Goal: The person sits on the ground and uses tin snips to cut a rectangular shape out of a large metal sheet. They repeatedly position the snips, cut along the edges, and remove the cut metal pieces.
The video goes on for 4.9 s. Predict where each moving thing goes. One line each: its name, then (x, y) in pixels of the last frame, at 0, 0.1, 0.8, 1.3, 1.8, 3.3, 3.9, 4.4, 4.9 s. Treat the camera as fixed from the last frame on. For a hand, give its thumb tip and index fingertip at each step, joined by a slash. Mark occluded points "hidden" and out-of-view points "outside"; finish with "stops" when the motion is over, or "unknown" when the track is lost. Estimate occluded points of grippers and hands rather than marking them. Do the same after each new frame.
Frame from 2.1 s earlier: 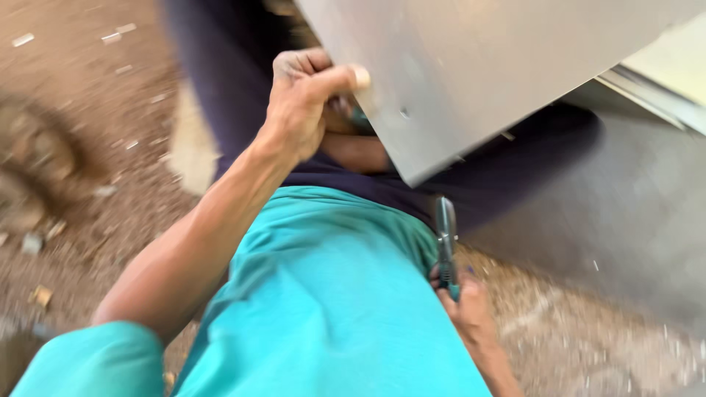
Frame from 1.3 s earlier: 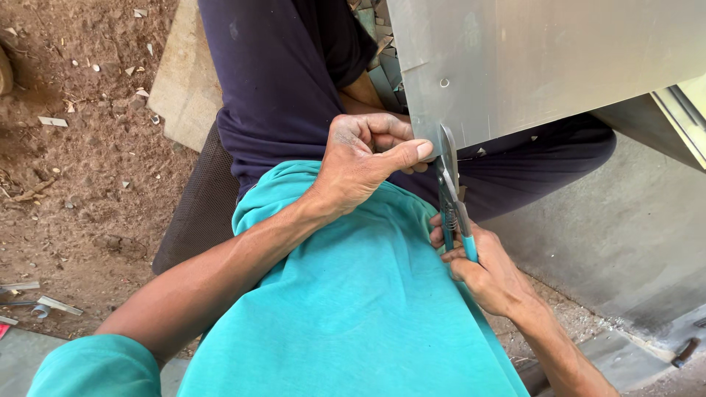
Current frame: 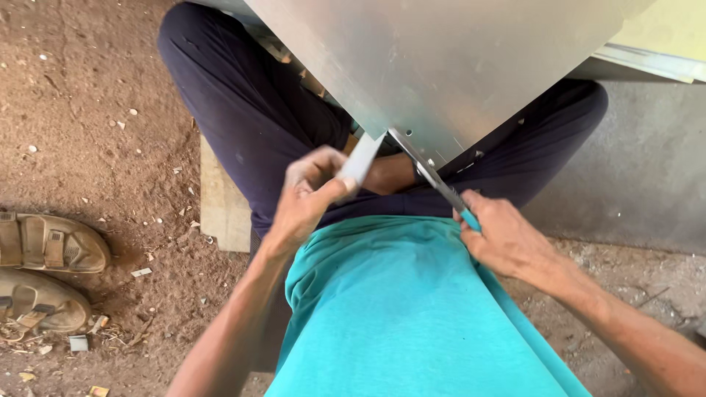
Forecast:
large metal sheet: (441, 61) (441, 61) (385, 35) (339, 35) (409, 39) (446, 84) (430, 86) (430, 40) outside
teal-handled tin snips: (439, 185) (439, 189) (432, 175) (419, 141) (472, 170) (498, 196) (457, 178) (437, 220) (482, 208)
left hand: (373, 183)/(367, 170) (359, 165)/(343, 148) (318, 151)/(321, 122) (290, 140)/(294, 108) (396, 111)/(393, 103) (458, 151)/(446, 150) (401, 142)/(397, 138) (436, 134)/(431, 121) (368, 66)/(364, 48)
right hand: (468, 225)/(466, 218) (473, 235)/(471, 229) (467, 218)/(436, 198) (457, 180)/(450, 175) (476, 223)/(453, 211) (499, 232)/(492, 228) (480, 214)/(472, 213) (457, 262)/(459, 255) (474, 221)/(469, 207)

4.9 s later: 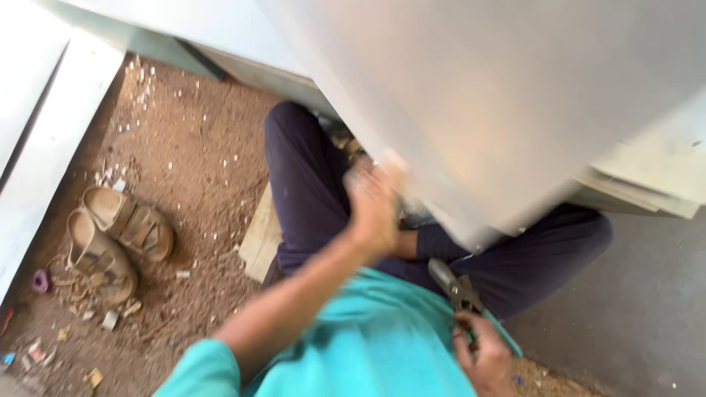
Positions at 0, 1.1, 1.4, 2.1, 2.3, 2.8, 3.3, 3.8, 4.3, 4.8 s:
large metal sheet: (496, 99) (704, 181) (545, 144) (419, 140) (419, 140) (419, 140) (430, 153) (420, 156) stops
teal-handled tin snips: (467, 302) (476, 333) stops
small notched metal gauge: hidden hidden hidden hidden hidden (456, 313) (529, 312) (545, 304) (566, 306) (588, 308)
left hand: (389, 159)/(390, 148) (584, 147)/(542, 172) (467, 263)/(463, 262) (479, 253)/(463, 237) (491, 283)/(499, 261) (422, 332)/(431, 321) (486, 244)/(554, 231) (475, 229)/(545, 234) (477, 243)/(545, 235) (484, 240)/(536, 237)
right hand: (462, 318)/(463, 307) (617, 370)/(609, 362) outside (487, 291)/(485, 277) (472, 282)/(473, 273) (455, 319)/(465, 308) (518, 348)/(523, 332) (539, 287)/(555, 290) (551, 271)/(559, 271) (595, 328)/(598, 308)

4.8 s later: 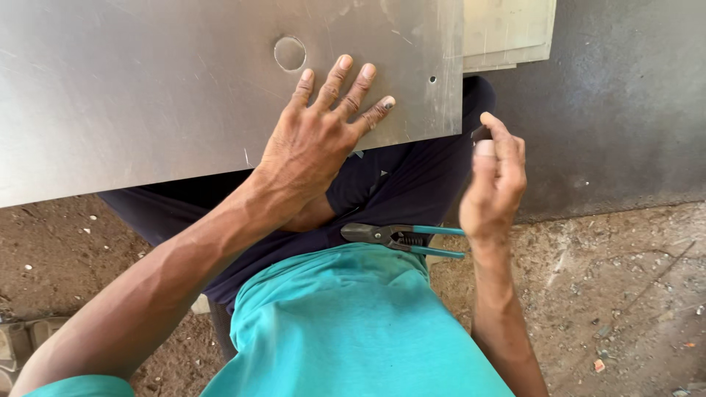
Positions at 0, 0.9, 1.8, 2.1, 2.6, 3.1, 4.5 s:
large metal sheet: (232, 86) (232, 86) (208, 152) (204, 149) (204, 166) (223, 133) (247, 143)
teal-handled tin snips: (398, 237) (398, 237) (381, 183) (306, 201) (307, 201) (370, 198) (362, 185)
small notched metal gauge: (481, 135) (438, 149) stops
left hand: (344, 136)/(387, 100) (378, 172)/(385, 162) (197, 240)/(202, 216) (196, 240)/(204, 215) (178, 250)/(162, 218) (292, 149)/(302, 144) (325, 160)/(329, 167)
right hand: (486, 158)/(483, 134) (411, 229)/(427, 182) (393, 230)/(394, 227) (348, 245)/(323, 226) (342, 228)/(341, 227) (365, 263)/(354, 234) (347, 230)/(345, 228)

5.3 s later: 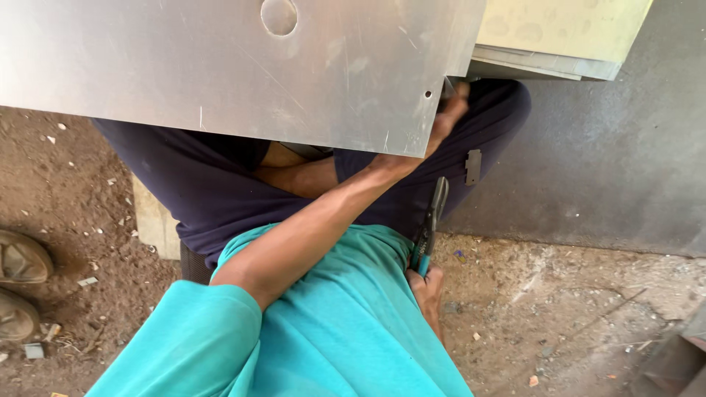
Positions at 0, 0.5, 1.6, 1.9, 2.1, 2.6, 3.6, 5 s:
large metal sheet: (254, 66) (309, 48) (314, 70) (321, 104) (322, 105) (322, 112) (282, 88) (319, 103)
teal-handled tin snips: (429, 229) (485, 201) (452, 188) (450, 216) (404, 192) (393, 180) (435, 193) (424, 177)
small metal strip: (450, 88) (453, 152) hidden hidden hidden hidden hidden hidden
left hand: (435, 121)/(432, 102) (440, 128)/(435, 125) (464, 113)/(450, 124) (311, 174)/(309, 170) (325, 185)/(312, 157) (313, 180)/(297, 149) (412, 125)/(417, 122) (347, 122)/(358, 123)
right hand: (413, 267)/(413, 270) (450, 251)/(442, 229) (429, 240)/(418, 224) (478, 261)/(453, 241) (442, 231)/(414, 211) (427, 208)/(432, 204) (413, 248)/(403, 227) (446, 223)/(439, 220)

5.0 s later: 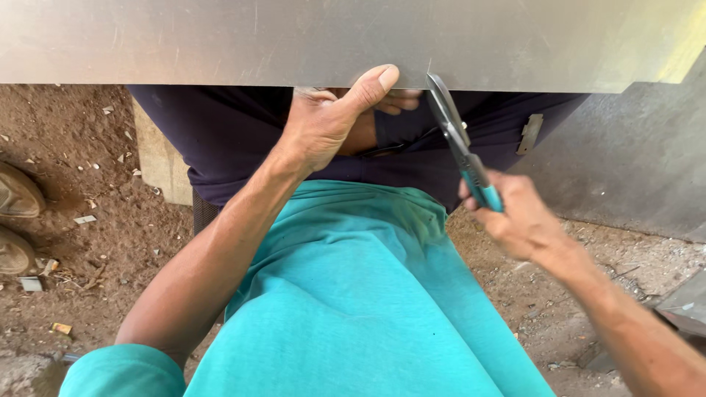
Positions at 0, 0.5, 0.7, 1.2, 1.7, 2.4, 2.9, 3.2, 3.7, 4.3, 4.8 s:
large metal sheet: (347, 44) (293, 35) (280, 26) (287, 27) (347, 35) (230, 81) (217, 84) (223, 71) (194, 79) (214, 47) (175, 49)
teal-handled tin snips: (464, 152) (513, 166) (511, 149) (528, 172) (511, 182) (294, 183) (263, 153) (258, 130) (353, 115) (446, 223) (464, 237)
small notched metal gauge: (529, 133) (529, 133) (529, 133) (529, 133) (529, 133) (529, 133) (529, 133) (529, 133) (529, 133) (529, 133) (541, 172)
left hand: (385, 85)/(397, 83) (491, 75)/(490, 64) (495, 73)/(496, 61) (521, 64)/(496, 85) (151, 95)/(169, 81) (241, 115)/(262, 107) (243, 110)/(258, 106) (270, 94)/(279, 89) (378, 63)/(381, 53) (425, 145)/(419, 114) (92, 168)/(76, 165)
right hand: (482, 212)/(472, 205) (422, 223)/(414, 190) (416, 206)/(412, 192) (490, 212)/(489, 204) (481, 202)/(477, 195) (421, 209)/(398, 187) (426, 169)/(419, 164) (434, 180)/(417, 170) (365, 187)/(362, 186) (458, 254)/(474, 245) (553, 162)/(555, 154)

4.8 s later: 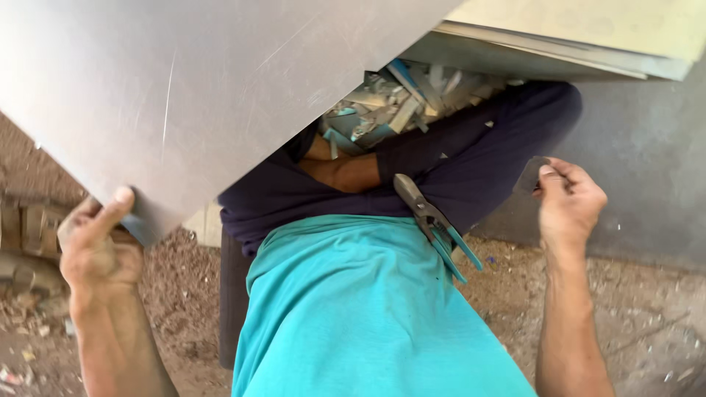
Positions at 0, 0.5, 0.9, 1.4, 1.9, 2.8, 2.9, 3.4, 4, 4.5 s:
large metal sheet: (199, 88) (342, 52) outside outside outside (429, 30) (442, 39) (434, 45) (297, 56) (262, 56)
teal-handled tin snips: (432, 223) (432, 223) (432, 223) (432, 223) (475, 218) (529, 211) (529, 203) (513, 191) (370, 200) (320, 185)
small notched metal gauge: (532, 174) (490, 86) (498, 75) (507, 63) (491, 110) (473, 167) stops
left hand: (129, 187)/(116, 187) (383, 127)/(387, 145) (401, 115)/(396, 115) (398, 124)/(390, 144) (408, 121)/(405, 132) (527, 124)/(525, 127) (534, 130)/(533, 133) (544, 119)/(540, 124) (261, 165)/(264, 159) (243, 165)/(252, 166)
right hand: (540, 162)/(542, 155) (494, 95)/(503, 74) (509, 89)/(490, 79) (538, 92)/(519, 83) (421, 194)/(421, 185) (486, 269)/(470, 236) (488, 261)/(472, 230) (470, 251)/(458, 239) (412, 248)/(395, 223) (370, 236)/(359, 224)

